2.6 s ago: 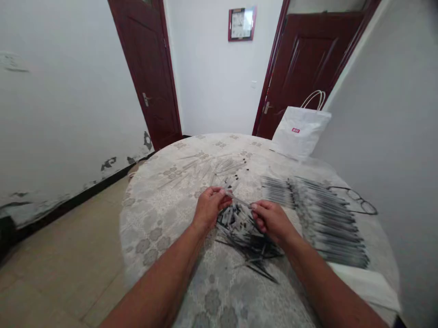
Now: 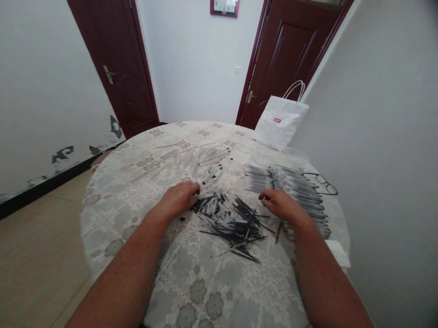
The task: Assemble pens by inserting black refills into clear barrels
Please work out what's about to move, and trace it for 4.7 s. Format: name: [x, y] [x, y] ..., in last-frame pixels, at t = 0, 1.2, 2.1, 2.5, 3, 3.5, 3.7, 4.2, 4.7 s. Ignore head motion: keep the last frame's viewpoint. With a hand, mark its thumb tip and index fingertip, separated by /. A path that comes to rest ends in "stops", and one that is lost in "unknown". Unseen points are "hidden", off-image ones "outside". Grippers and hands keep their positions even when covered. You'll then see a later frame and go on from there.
clear pen barrel: hidden [196, 185] [200, 179] [203, 179] [206, 179] [217, 189] [222, 196] [204, 176] [203, 178]
black pen refill: [260, 200] [259, 201] [243, 189] [232, 193] [227, 193] [227, 195] [233, 206] [210, 178] [209, 179]
left hand: [193, 200]/[198, 196] [186, 198]/[199, 184] [203, 178]/[199, 179] [203, 176]/[202, 176] [206, 178]/[206, 179] [223, 195]/[223, 193] [233, 207]/[235, 204] [196, 175]/[200, 177] [198, 175]/[200, 178]
right hand: [264, 201]/[260, 200] [268, 195]/[265, 197] [244, 192]/[243, 190] [237, 199]/[235, 197] [235, 201]/[233, 197] [240, 196]/[233, 195] [242, 195]/[229, 194] [243, 198]/[239, 198] [233, 205]/[229, 202]

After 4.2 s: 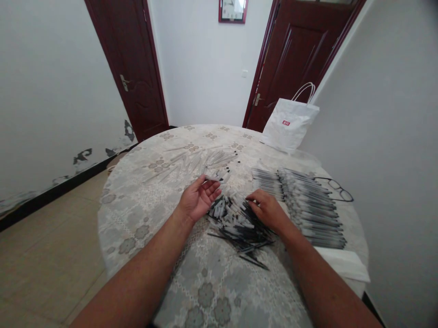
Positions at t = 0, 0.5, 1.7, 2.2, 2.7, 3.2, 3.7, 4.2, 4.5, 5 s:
clear pen barrel: [212, 179] [211, 181] [207, 181] [213, 185] [217, 187] [221, 188] [222, 191] [223, 193] [225, 193] [221, 193]
black pen refill: [218, 180] [217, 182] [216, 184] [222, 190] [226, 192] hidden hidden hidden hidden hidden
left hand: [204, 177]/[209, 179] [207, 177]/[208, 180] [211, 179]/[210, 183] [219, 185]/[217, 187] [221, 187]/[219, 187] [224, 188]/[221, 188] [227, 191]/[221, 192] [224, 189]/[220, 193] [227, 192]/[223, 192] [228, 194]/[225, 193]
right hand: [251, 202]/[247, 202] [240, 208]/[236, 205] [241, 202]/[241, 202] [243, 197]/[242, 194] [241, 200]/[242, 196] [239, 201]/[239, 199] [242, 200]/[241, 197] [244, 204]/[240, 198] [247, 201]/[243, 207] [244, 203]/[244, 211]

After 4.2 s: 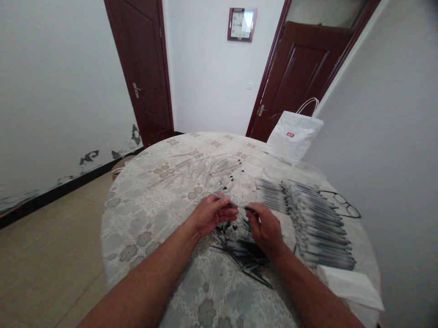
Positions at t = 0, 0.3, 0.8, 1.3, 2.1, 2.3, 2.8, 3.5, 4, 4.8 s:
clear pen barrel: [229, 202] [231, 203] [227, 202] [230, 203] [229, 200] [230, 201] [232, 202] [240, 197] stops
left hand: [230, 198]/[226, 202] [233, 202]/[229, 201] [234, 203]/[230, 202] [234, 203]/[230, 203] [233, 201]/[230, 201] [233, 203]/[231, 202] [234, 202]/[231, 202] [210, 184]/[210, 190] [194, 206]/[199, 201] [190, 209]/[199, 206]
right hand: [250, 214]/[246, 208] [252, 212]/[249, 217] [250, 214]/[250, 222] [250, 213]/[249, 222] [250, 214]/[249, 215] [249, 214]/[249, 212] [249, 214]/[248, 214] [254, 209]/[250, 204] stops

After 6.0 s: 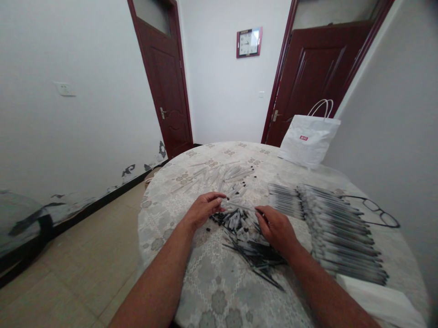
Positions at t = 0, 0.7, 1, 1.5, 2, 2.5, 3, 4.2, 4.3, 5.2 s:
clear pen barrel: [243, 206] [241, 207] [240, 207] [241, 207] [242, 208] [280, 210] [279, 211] [280, 210] [280, 210] hidden
clear pen barrel: hidden hidden hidden hidden hidden hidden hidden [215, 198] [217, 199] [228, 199]
black pen refill: hidden hidden hidden hidden hidden hidden hidden hidden [264, 222] [262, 208]
left hand: [223, 200]/[226, 197] [226, 199]/[229, 199] [227, 198]/[229, 197] [232, 200]/[234, 197] [235, 206]/[236, 200] [219, 197]/[218, 196] [226, 205]/[227, 205] [217, 201]/[217, 198] [219, 202]/[219, 199] [229, 202]/[229, 199]
right hand: [258, 215]/[255, 211] [256, 217]/[253, 213] [253, 220]/[247, 214] [252, 217]/[249, 222] [252, 219]/[248, 222] [286, 214]/[287, 215] [290, 216]/[288, 217] [267, 224]/[267, 224] [266, 225]/[266, 225] [263, 210]/[267, 209]

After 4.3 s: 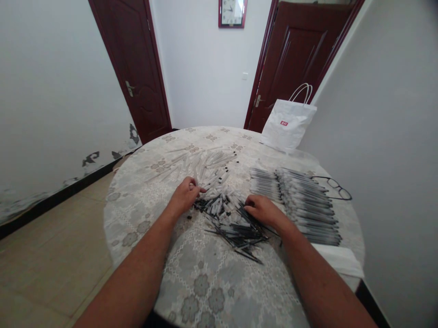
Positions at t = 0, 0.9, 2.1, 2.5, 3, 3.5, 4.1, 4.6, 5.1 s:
clear pen barrel: [197, 187] [209, 187] [212, 188] [217, 193] [206, 183] [216, 193] [200, 182] [207, 185] [211, 187]
black pen refill: [245, 206] [244, 193] [228, 198] [227, 201] [221, 187] [224, 201] [209, 185] [216, 189] hidden
left hand: [200, 190]/[199, 187] [210, 189]/[210, 186] [212, 187]/[212, 187] [219, 195]/[219, 194] [205, 183]/[204, 183] [218, 195]/[219, 195] [203, 181]/[202, 184] [211, 186]/[210, 186] [215, 190]/[215, 188]
right hand: [247, 208]/[247, 208] [245, 195]/[248, 194] [235, 206]/[236, 210] [232, 207]/[230, 207] [246, 196]/[244, 194] [231, 206]/[232, 207] [231, 216]/[229, 216] [235, 200]/[236, 199] [231, 200]/[233, 198]

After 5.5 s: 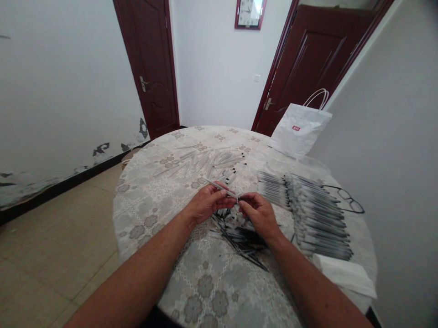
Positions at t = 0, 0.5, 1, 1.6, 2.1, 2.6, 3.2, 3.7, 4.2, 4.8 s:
clear pen barrel: [222, 188] [223, 191] [223, 192] [220, 188] [221, 189] [222, 191] [224, 195] [229, 192] [245, 183] [244, 185]
left hand: [227, 192]/[227, 191] [230, 194]/[229, 193] [230, 195]/[229, 195] [229, 194]/[227, 192] [230, 196]/[227, 193] [229, 195]/[227, 193] [231, 198]/[229, 197] [225, 190]/[225, 189] [220, 197]/[223, 192] [233, 203]/[232, 198]
right hand: [240, 203]/[241, 200] [242, 204]/[242, 202] [243, 205]/[242, 203] [242, 205]/[242, 201] [241, 205]/[241, 202] [242, 205]/[241, 202] [241, 206]/[241, 210] [248, 202]/[246, 211] [257, 195]/[255, 193] [256, 196]/[253, 194]

